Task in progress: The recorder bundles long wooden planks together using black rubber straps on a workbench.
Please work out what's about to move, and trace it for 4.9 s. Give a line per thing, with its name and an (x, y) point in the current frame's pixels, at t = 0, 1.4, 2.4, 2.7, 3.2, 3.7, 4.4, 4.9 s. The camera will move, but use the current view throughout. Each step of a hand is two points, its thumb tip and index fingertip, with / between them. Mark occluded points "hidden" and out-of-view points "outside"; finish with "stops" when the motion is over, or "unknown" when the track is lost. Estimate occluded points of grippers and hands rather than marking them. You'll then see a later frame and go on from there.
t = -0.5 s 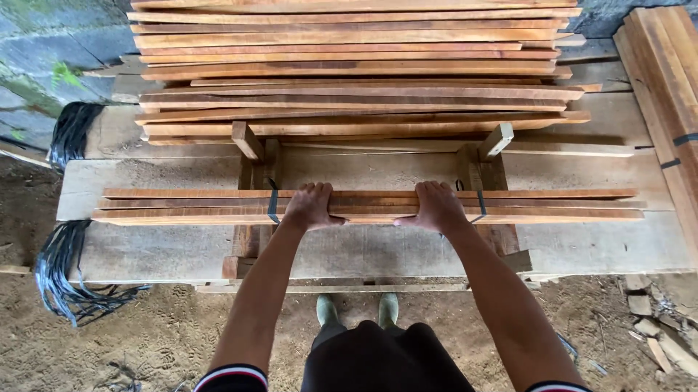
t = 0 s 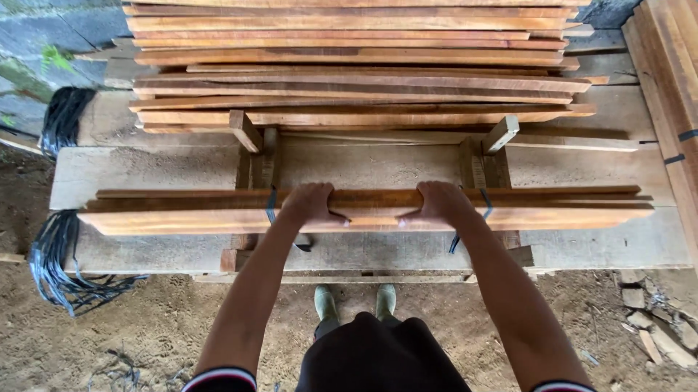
strapped bundle of wooden planks: (369, 210) (368, 189) (364, 197) (361, 199) (365, 184) stops
left hand: (343, 225)/(331, 196) (301, 201)/(324, 173) (302, 215)/(318, 177) (300, 218)/(315, 180) (338, 207)/(337, 161) (342, 196)/(361, 159) (337, 200)/(314, 170) (336, 199)/(311, 173)
right hand: (404, 222)/(421, 200) (435, 208)/(422, 170) (440, 216)/(429, 177) (444, 219)/(431, 179) (406, 209)/(410, 160) (410, 207)/(392, 161) (422, 200)/(443, 166) (419, 200)/(441, 170)

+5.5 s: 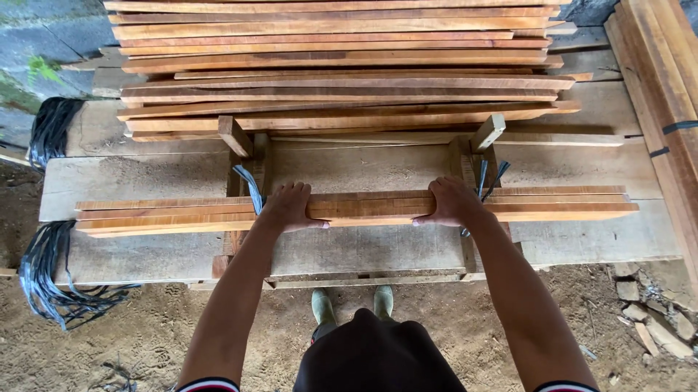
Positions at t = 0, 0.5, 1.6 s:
strapped bundle of wooden planks: (359, 208) (359, 199) (358, 169)
left hand: (324, 227)/(304, 199) (325, 205)/(309, 179) (319, 173)/(313, 151)
right hand: (417, 224)/(434, 195) (421, 205)/(428, 171) (410, 166)/(424, 146)

